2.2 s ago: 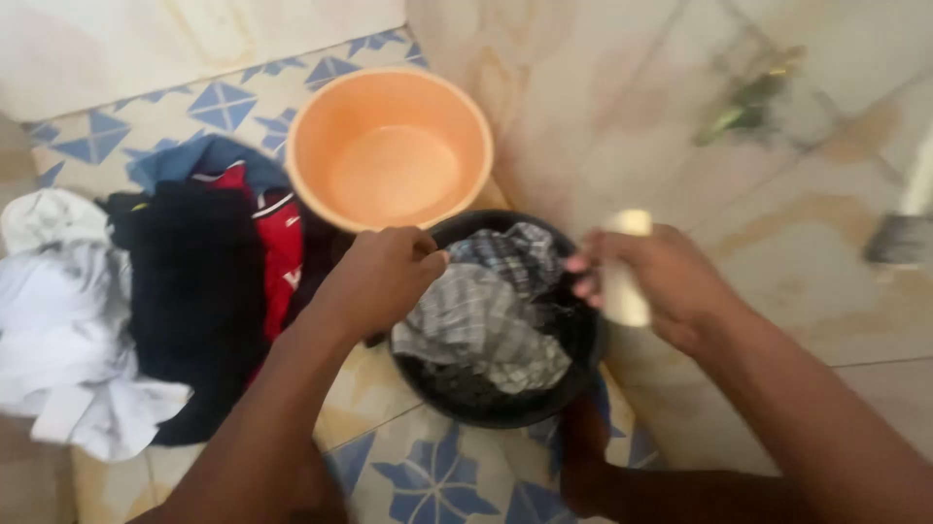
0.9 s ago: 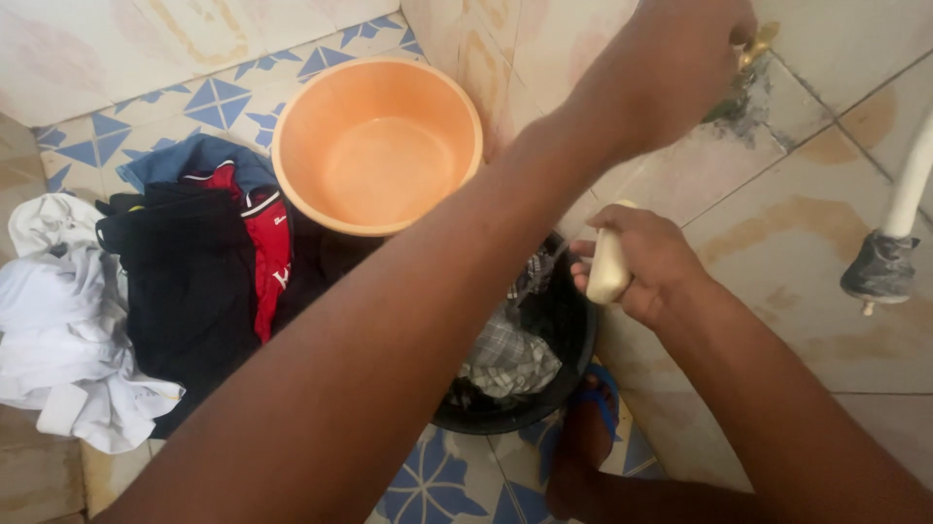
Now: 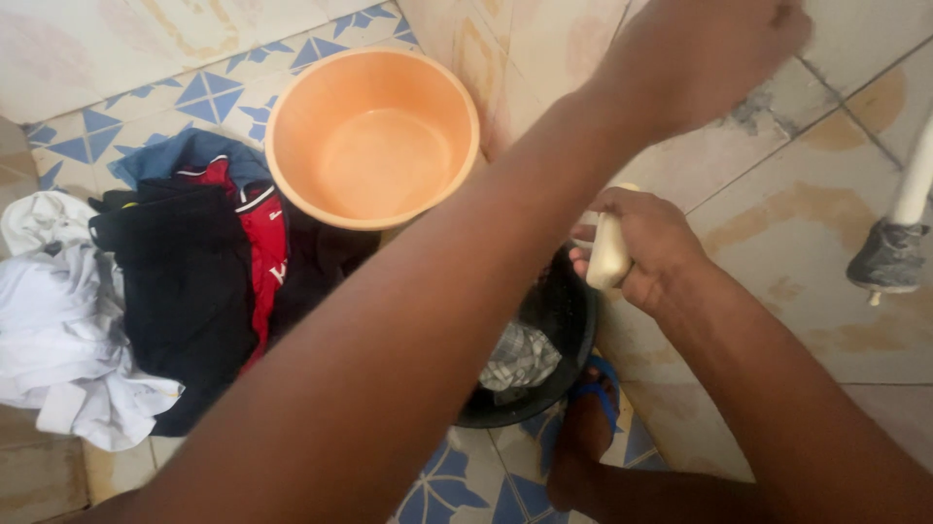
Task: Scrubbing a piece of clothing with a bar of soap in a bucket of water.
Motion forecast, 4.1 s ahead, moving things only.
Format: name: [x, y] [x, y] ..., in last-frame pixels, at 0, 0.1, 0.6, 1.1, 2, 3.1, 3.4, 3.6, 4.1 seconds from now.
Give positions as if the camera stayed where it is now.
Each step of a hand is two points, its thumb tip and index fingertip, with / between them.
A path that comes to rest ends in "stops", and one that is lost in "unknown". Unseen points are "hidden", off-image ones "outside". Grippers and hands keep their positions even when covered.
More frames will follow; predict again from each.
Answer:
cream bar of soap: [609, 245] [608, 246] [611, 267] [622, 234] [572, 224] [449, 402] [455, 376] [458, 364] [470, 365]
grey checked garment: [518, 357] [518, 357] [518, 357] [518, 357] [518, 357] [348, 418] [364, 367] [370, 345] [390, 370]
black plastic bucket: [503, 327] [503, 327] [503, 327] [503, 327] [484, 324] [479, 401] stops
left hand: [777, 24]/[746, 39] [778, 29]/[786, 26] [789, 46]/[766, 43] [550, 111]/[571, 78] [443, 425]/[441, 433] [447, 450]/[423, 381] [441, 412]/[429, 358] [439, 400]/[430, 350] [413, 391]/[421, 387]
right hand: [596, 202]/[592, 207] [596, 196]/[586, 206] [602, 187]/[589, 190] [608, 190]/[613, 191] [550, 190]/[553, 193] [445, 430]/[447, 359] [449, 395]/[454, 341] [452, 379]/[454, 334] [478, 381]/[469, 354]

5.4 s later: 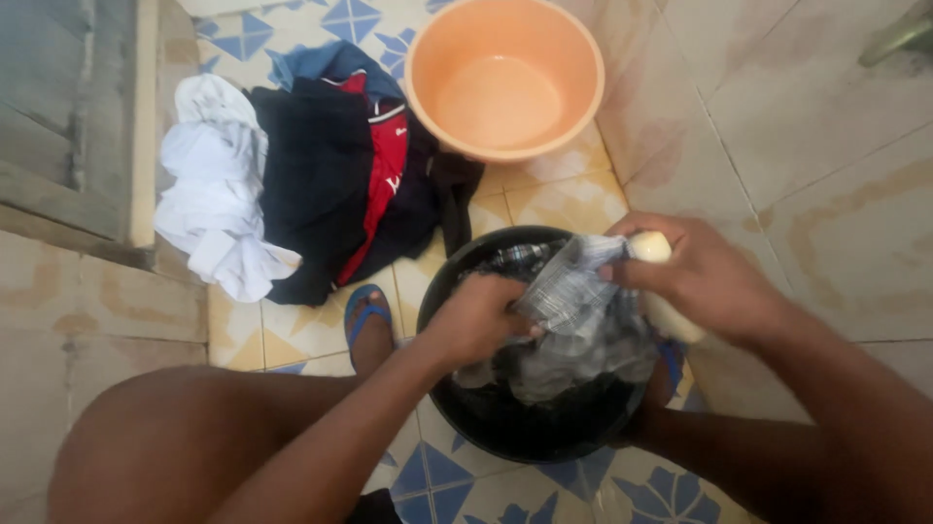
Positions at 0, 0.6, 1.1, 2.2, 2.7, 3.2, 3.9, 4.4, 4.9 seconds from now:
cream bar of soap: [663, 287] [671, 284] [632, 319] [637, 339] [573, 322] [619, 302] hidden hidden [566, 363]
grey checked garment: [576, 320] [563, 304] [537, 314] [556, 312] [543, 296] [565, 298] [522, 295] [528, 304] [520, 312]
left hand: [539, 335]/[526, 317] [513, 342]/[505, 315] [512, 274]/[527, 253] [521, 274]/[525, 284] [515, 248]/[536, 265] [530, 256]/[515, 274] [507, 371]/[492, 356] [505, 408]/[506, 382] [507, 351]/[514, 328]
right hand: [606, 278]/[606, 268] [612, 270]/[614, 262] [562, 305]/[558, 281] [568, 306]/[568, 287] [522, 340]/[549, 285] [585, 289]/[584, 247] [515, 346]/[539, 292] [504, 343]/[516, 326] [530, 328]/[519, 317]

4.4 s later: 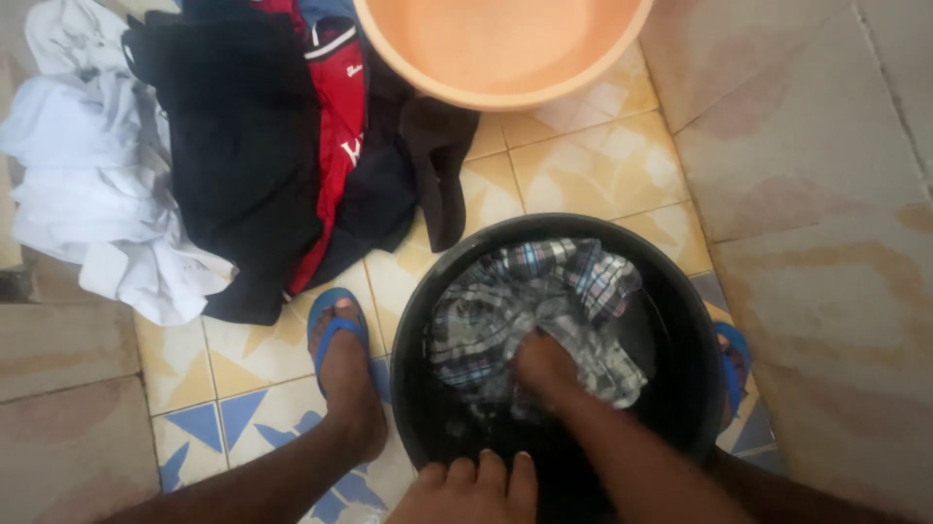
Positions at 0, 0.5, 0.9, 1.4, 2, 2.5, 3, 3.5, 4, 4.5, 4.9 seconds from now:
cream bar of soap: hidden [601, 437] outside [604, 397] [628, 403] [652, 373] [652, 356] [681, 367] [749, 373] [707, 410] [694, 413]
grey checked garment: [542, 332] [537, 395] [576, 506] [569, 511] outside outside [616, 504] [616, 481] [618, 493] [594, 444] [590, 450]
left hand: [512, 507]/[513, 456] [516, 447]/[525, 399] [550, 431]/[568, 432] [541, 425]/[561, 441] [576, 457]/[650, 472] [564, 426]/[642, 441] [614, 416]/[671, 418] [636, 408]/[653, 414] [579, 358]/[657, 361] [576, 361]/[619, 337] [562, 370]/[626, 369]
right hand: [507, 358]/[523, 331] [549, 387]/[531, 360] [616, 504]/[591, 500] [590, 414]/[589, 367] [604, 424]/[582, 379] [618, 382]/[608, 342] [629, 352]/[626, 319] [665, 311]/[635, 288] [662, 403]/[708, 304] [663, 391]/[661, 363] [636, 392]/[645, 364]

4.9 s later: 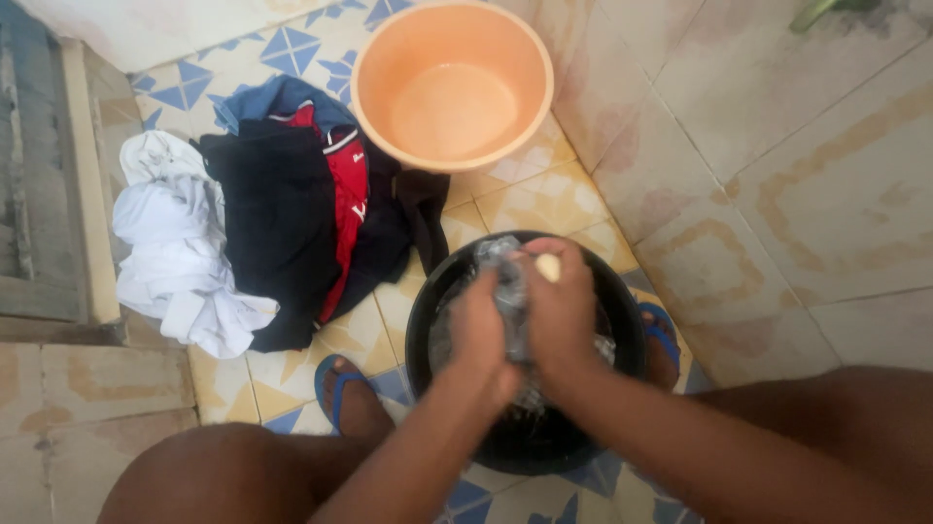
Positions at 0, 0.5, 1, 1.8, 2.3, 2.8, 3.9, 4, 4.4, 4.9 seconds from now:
cream bar of soap: [547, 268] [525, 287] [543, 264] [545, 250] [530, 278] [571, 257] [536, 286] [555, 243] [572, 226] [561, 233]
grey checked garment: [510, 303] [499, 266] [499, 283] [526, 329] [508, 356] [541, 319] [517, 311] [528, 312] [538, 302] [522, 308]
left hand: [492, 268]/[524, 266] [478, 248]/[522, 261] [489, 265]/[522, 261] [485, 279]/[517, 272] [511, 269]/[532, 280] [505, 253]/[514, 284] [486, 264]/[522, 260] [497, 266]/[536, 252] [518, 268]/[547, 269] [515, 267]/[544, 266]
right hand: [516, 258]/[525, 254] [487, 280]/[516, 261] [507, 249]/[533, 249] [521, 267]/[538, 234] [498, 277]/[532, 247] [545, 225]/[538, 222] [530, 250]/[531, 236] [535, 235]/[530, 230] [545, 232]/[549, 224] [541, 229]/[553, 221]

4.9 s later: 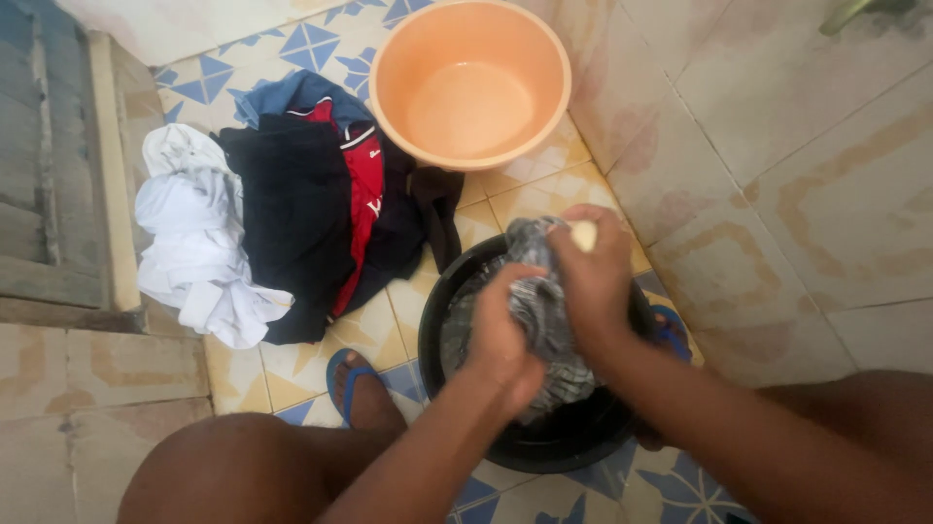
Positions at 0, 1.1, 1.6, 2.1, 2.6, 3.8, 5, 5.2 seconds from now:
cream bar of soap: [582, 236] [543, 286] [560, 275] [592, 233] [622, 238] [566, 256] [530, 333] [523, 341]
grey checked garment: [539, 309] [507, 377] [535, 357] [553, 321] [562, 304] [534, 318] [524, 324] [540, 332]
left hand: [535, 267]/[564, 268] [509, 246]/[529, 244] [515, 240]/[553, 252] [541, 247]/[575, 261] [538, 230]/[566, 254] [520, 270]/[545, 260] [502, 348]/[490, 307] [503, 341]/[495, 294]
right hand: [561, 231]/[574, 224] [506, 307]/[527, 268] [528, 286]/[542, 259] [590, 202]/[584, 209] [584, 215]/[555, 192] [535, 251]/[549, 247] [523, 350]/[529, 300] [500, 355]/[501, 312]

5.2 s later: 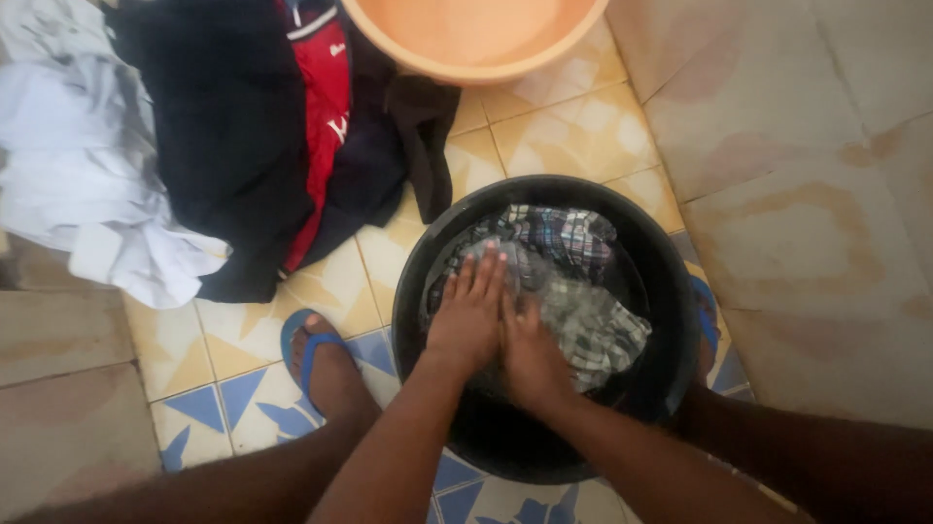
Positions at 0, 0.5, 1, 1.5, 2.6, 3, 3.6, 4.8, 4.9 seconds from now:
cream bar of soap: [528, 322] [507, 330] [528, 321] [670, 378] [698, 321] [697, 323] [753, 344] [748, 299] [678, 322]
grey checked garment: [551, 313] [558, 327] [536, 320] [584, 372] [599, 398] [593, 396] [597, 371] [612, 384] [617, 386]
left hand: [502, 321]/[495, 258] [496, 312]/[492, 278] [500, 259]/[510, 269] [573, 303]/[554, 263] [584, 280]/[571, 209] [578, 289]/[572, 216] [567, 281]/[557, 217] [547, 233]/[578, 253] [587, 235]/[623, 255]
right hand: [497, 340]/[502, 283] [516, 340]/[508, 316] [528, 358]/[508, 326] [619, 343]/[625, 338] [626, 302]/[628, 266] [633, 315]/[613, 288] [650, 294]/[631, 281] [760, 190]/[739, 199] [668, 220]/[670, 212]

